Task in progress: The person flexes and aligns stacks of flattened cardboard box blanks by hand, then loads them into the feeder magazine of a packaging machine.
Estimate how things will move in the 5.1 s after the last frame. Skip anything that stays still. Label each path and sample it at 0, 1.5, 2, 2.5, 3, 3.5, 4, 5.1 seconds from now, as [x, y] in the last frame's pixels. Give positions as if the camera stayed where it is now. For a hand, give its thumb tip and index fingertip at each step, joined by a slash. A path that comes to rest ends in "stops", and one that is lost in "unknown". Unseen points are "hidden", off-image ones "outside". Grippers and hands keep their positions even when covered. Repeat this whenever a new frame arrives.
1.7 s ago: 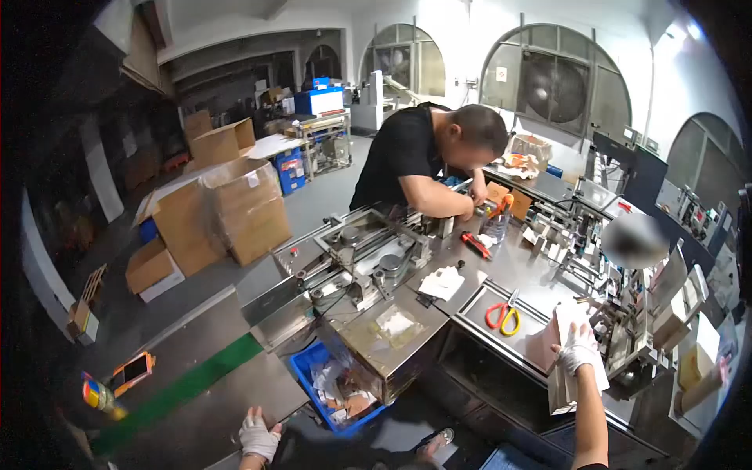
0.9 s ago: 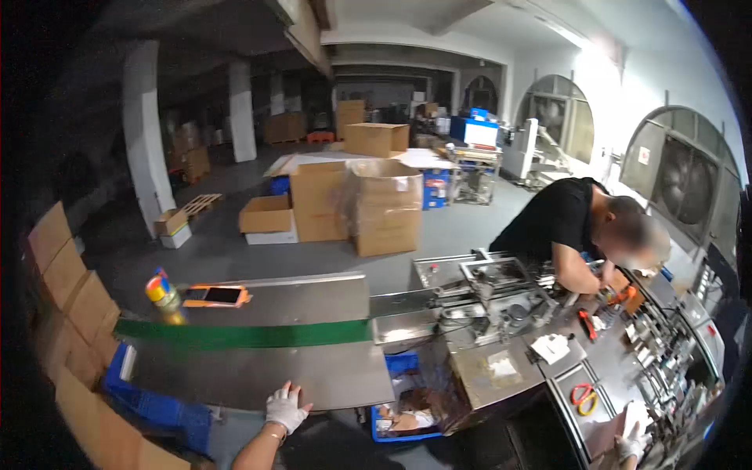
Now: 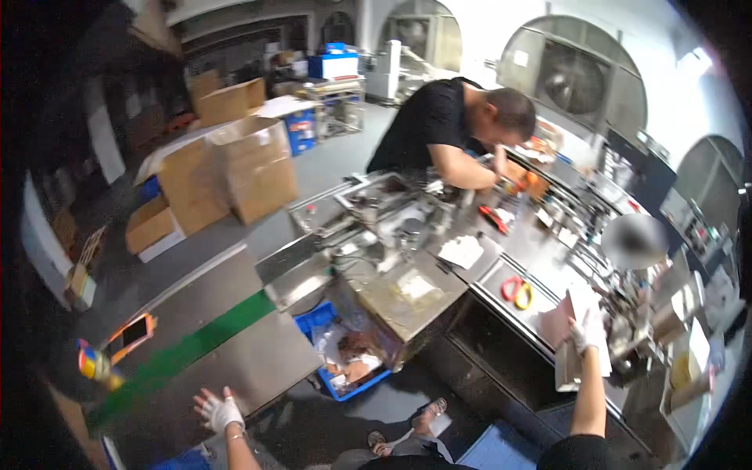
right hand: [570, 324]/[591, 311] [572, 321]/[590, 314] [571, 322]/[588, 318] [573, 321]/[579, 319] [563, 322]/[581, 314] [570, 330]/[590, 311] [567, 330]/[587, 316] [349, 343]/[336, 314]

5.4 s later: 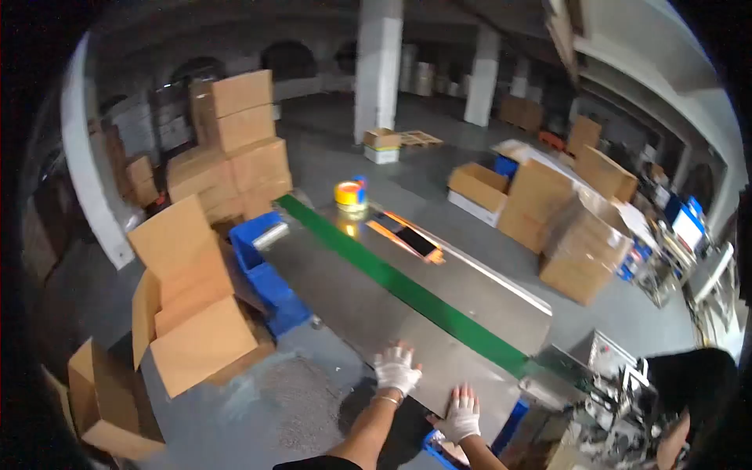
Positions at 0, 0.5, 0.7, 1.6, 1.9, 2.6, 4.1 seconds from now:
left hand: [420, 366]/[409, 348] [372, 412]/[380, 390] [274, 435]/[271, 431] [234, 277]/[221, 276] [279, 242]/[265, 229] [280, 237]/[267, 226] [279, 235]/[268, 225]
right hand: [430, 421]/[459, 388] [423, 407]/[441, 387] [437, 423]/[453, 388] [395, 267]/[407, 252] [406, 244]/[417, 237] stops

